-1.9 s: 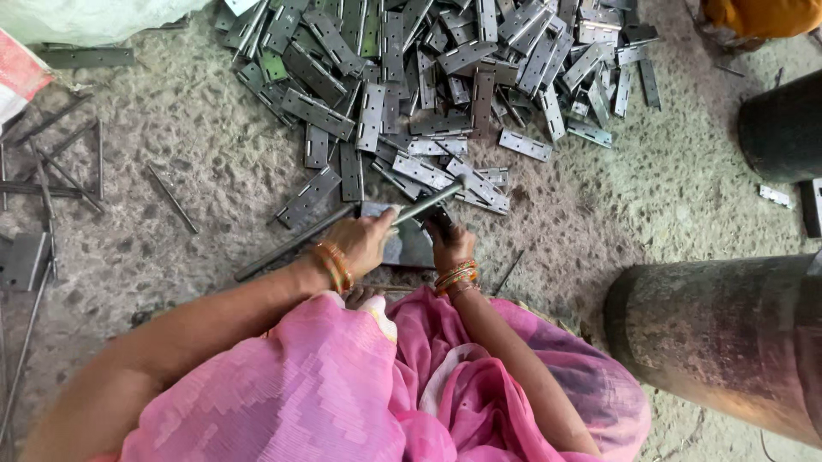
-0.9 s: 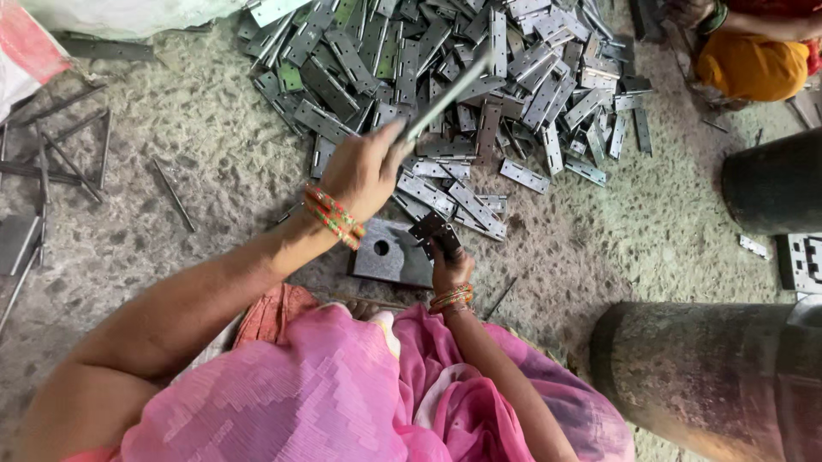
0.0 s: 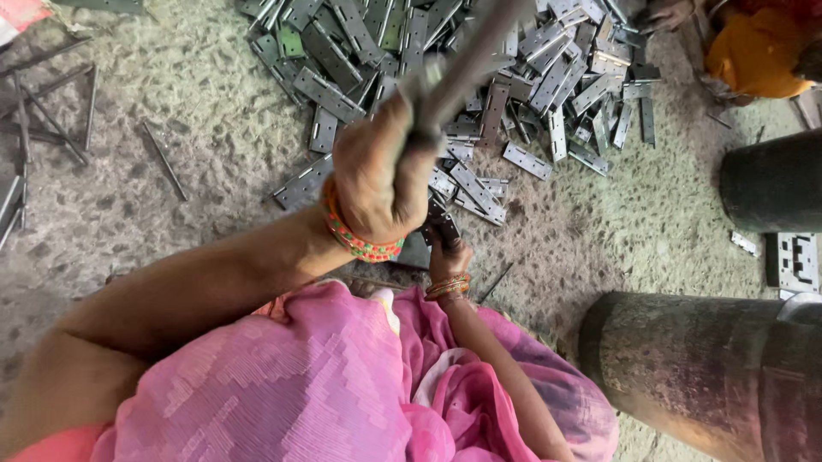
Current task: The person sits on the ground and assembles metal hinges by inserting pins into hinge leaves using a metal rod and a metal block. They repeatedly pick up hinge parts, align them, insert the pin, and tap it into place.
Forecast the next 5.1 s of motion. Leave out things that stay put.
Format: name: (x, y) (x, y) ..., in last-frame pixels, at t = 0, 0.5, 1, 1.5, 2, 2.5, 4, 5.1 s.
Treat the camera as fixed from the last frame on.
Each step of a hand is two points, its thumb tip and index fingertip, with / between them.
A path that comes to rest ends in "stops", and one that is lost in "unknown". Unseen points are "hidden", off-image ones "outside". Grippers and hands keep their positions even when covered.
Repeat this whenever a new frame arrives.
metal rod with bolt head: (469, 64) (458, 72) (400, 204) (218, 162) (225, 197) (225, 197) (270, 154) (446, 171)
dark steel hinge: (441, 222) (431, 230) (436, 228) (557, 264) hidden hidden hidden hidden
grey-brown steel hinge: (303, 185) (303, 185) (303, 185) (303, 185) (309, 186) (307, 184) (438, 238) (464, 223)
left hand: (421, 158)/(420, 115) (405, 144)/(402, 120) (375, 225)/(373, 215) (205, 196)/(191, 191) (294, 210)/(290, 188) (298, 213)/(282, 192) (247, 177)/(236, 174) (393, 187)/(394, 177)
right hand: (434, 233)/(434, 223) (430, 237)/(431, 230) (433, 239)/(434, 233) (572, 275)/(569, 270) (695, 296)/(696, 294) (405, 229)/(400, 220) (432, 253)/(441, 244) (405, 257)/(428, 247)

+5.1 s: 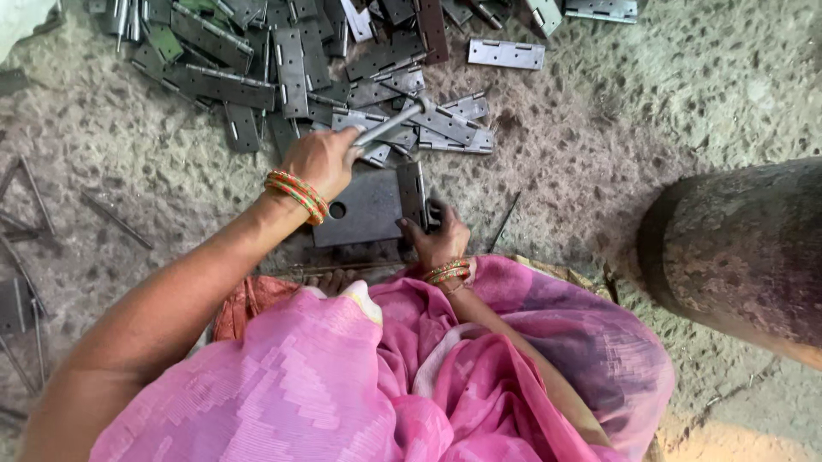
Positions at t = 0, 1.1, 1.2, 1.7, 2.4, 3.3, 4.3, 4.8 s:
metal rod with bolt head: (383, 128) (349, 198) (342, 199) (333, 221) (349, 212) (344, 220) (271, 195) (104, 86)
grey-brown steel hinge: (412, 196) (403, 200) (402, 203) (412, 202) (432, 200) (457, 181) (444, 183) (444, 182)
left hand: (355, 155)/(356, 141) (342, 220)/(328, 222) (339, 213)/(322, 220) (329, 237)/(316, 238) (339, 236)/(326, 230) (341, 243)/(328, 238) (328, 210)/(325, 169) (280, 110)/(271, 83)
right hand: (408, 221)/(434, 201) (405, 219)/(420, 199) (406, 218)/(430, 191) (418, 217)/(440, 198) (432, 217)/(459, 218) (452, 188)/(466, 183) (433, 196)/(435, 190) (435, 196)/(435, 191)

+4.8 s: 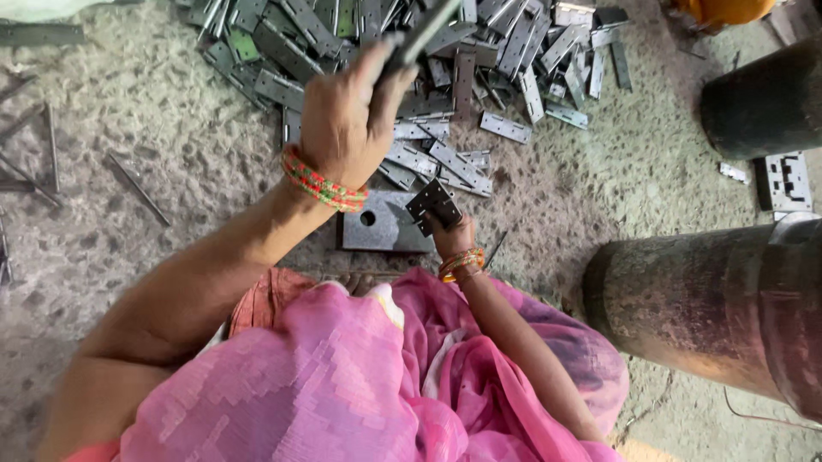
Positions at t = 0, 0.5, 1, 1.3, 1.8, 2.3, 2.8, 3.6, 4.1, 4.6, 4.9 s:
metal rod with bolt head: (424, 32) (411, 162) (431, 206) (424, 99) (417, 193) (423, 200) (402, 187) (310, 203) (183, 201) hidden hidden
grey-brown steel hinge: (434, 207) (435, 206) (429, 218) (426, 222) (430, 217) (432, 224) (441, 220) (480, 212) hidden hidden hidden
left hand: (397, 99)/(394, 80) (392, 182)/(388, 176) (409, 223)/(408, 203) (392, 154)/(386, 135) (398, 214)/(391, 206) (402, 219)/(399, 199) (368, 228)/(363, 216) (296, 221)/(287, 221) (156, 231)/(141, 220) (250, 151)/(255, 136) (265, 125)/(277, 114)
right hand: (427, 216)/(427, 212) (428, 217)/(428, 212) (423, 224)/(423, 217) (421, 228)/(422, 225) (423, 227)/(423, 222) (424, 226)/(423, 221) (443, 220)/(449, 221) (492, 214)/(500, 205) (646, 212)/(650, 201) (512, 218)/(517, 202) (455, 226)/(453, 216)

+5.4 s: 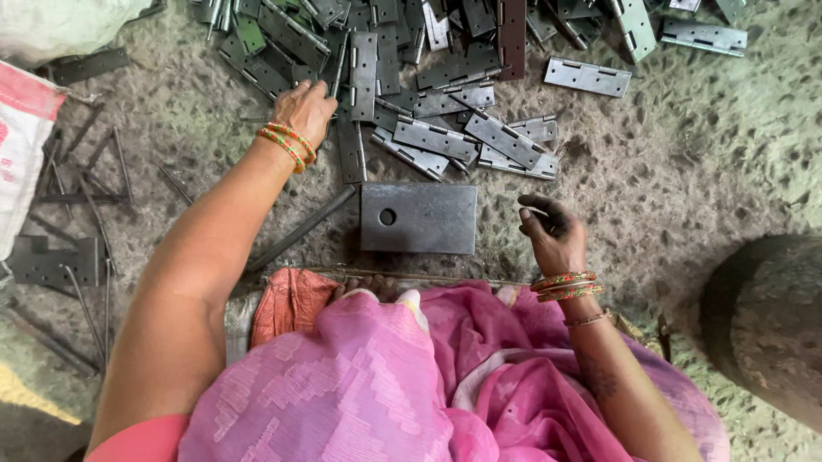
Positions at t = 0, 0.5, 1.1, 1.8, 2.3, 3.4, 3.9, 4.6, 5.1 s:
grey steel hinge with protruding pin: (298, 80) (262, 78) (420, 203) (491, 228) (468, 228) (450, 221) stops
grey steel hinge: (308, 117) (308, 117) (308, 117) (308, 117) (308, 117) (307, 87) (304, 94) (304, 143) (343, 157)
left hand: (324, 107)/(324, 105) (291, 113)/(263, 97) (410, 222)/(400, 214) (463, 237)/(453, 229) (441, 219)/(442, 212) (325, 124)/(292, 92) (322, 123)/(288, 98) (305, 143)/(307, 144) (348, 188)/(327, 168)
right hand: (524, 212)/(524, 199) (513, 211)/(509, 199) (472, 229)/(468, 216) (490, 223)/(488, 202) (495, 229)/(493, 226) (483, 227)/(483, 201) (475, 230)/(475, 205) (473, 230)/(473, 205) (480, 223)/(479, 198)

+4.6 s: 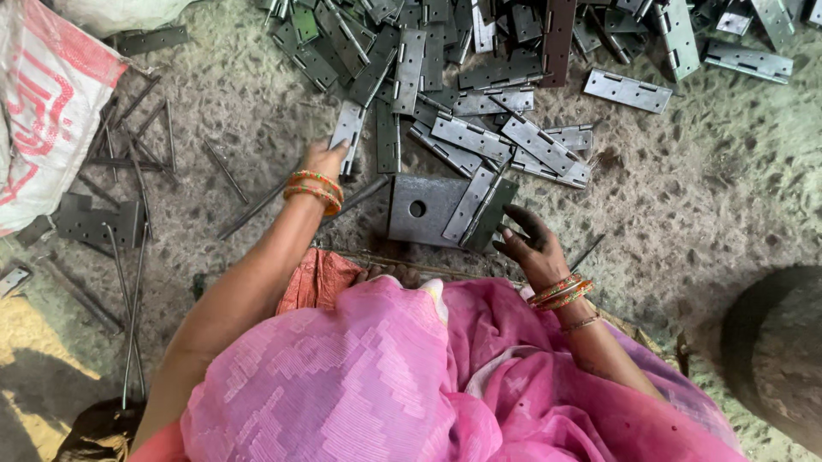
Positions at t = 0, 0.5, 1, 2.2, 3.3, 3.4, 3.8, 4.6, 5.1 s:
grey steel hinge: (345, 136) (379, 151) (456, 189) (478, 212) (465, 215) stops
shiny silver hinge: (473, 137) (473, 137) (473, 137) (473, 137) (417, 150) (416, 154) (293, 71) (372, 72) (407, 170)
left hand: (347, 137)/(349, 138) (383, 182)/(365, 161) (436, 214)/(431, 203) (452, 225)/(445, 206) (409, 159)/(406, 157) (411, 153)/(412, 157) (341, 112)/(312, 82) (367, 133)/(358, 118) (391, 198)/(381, 178)
right hand: (506, 231)/(508, 206) (514, 224)/(514, 199) (504, 222)/(500, 201) (509, 230)/(515, 210) (516, 224)/(518, 204) (518, 223)/(520, 203) (528, 222)/(525, 204) (519, 225)/(516, 207) (497, 225)/(495, 209)

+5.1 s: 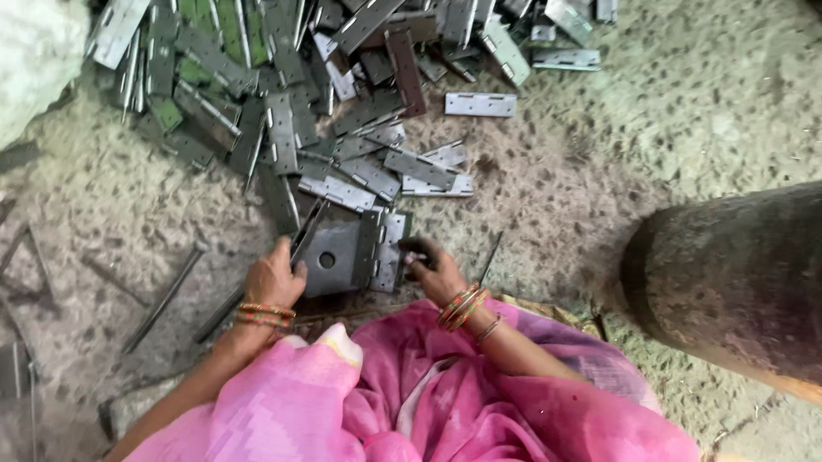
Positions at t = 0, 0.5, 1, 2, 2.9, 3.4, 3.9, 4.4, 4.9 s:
grey steel hinge with protruding pin: hidden hidden hidden hidden hidden hidden (395, 229) (387, 217) (374, 243)
grey steel hinge: (380, 250) (380, 250) (380, 250) (380, 250) hidden hidden (393, 227) (388, 217) (376, 242)
shiny silver hinge: (306, 234) (406, 222) (432, 205) (415, 227) (378, 213) (372, 238) (392, 222) (389, 216) (380, 240)
left hand: (305, 262)/(289, 247) (385, 251)/(375, 222) (400, 225)/(398, 198) (385, 237)/(392, 217) (366, 238)/(359, 230) (347, 257)/(345, 250) (386, 255)/(373, 238) (376, 237)/(363, 206) (363, 246)/(366, 220)
right hand: (408, 257)/(402, 244) (411, 221)/(411, 206) (426, 209)/(426, 187) (402, 229)/(407, 209) (436, 214)/(427, 192) (422, 226)/(417, 218) (399, 219)/(402, 226) (379, 226)/(395, 210) (365, 257)/(377, 225)

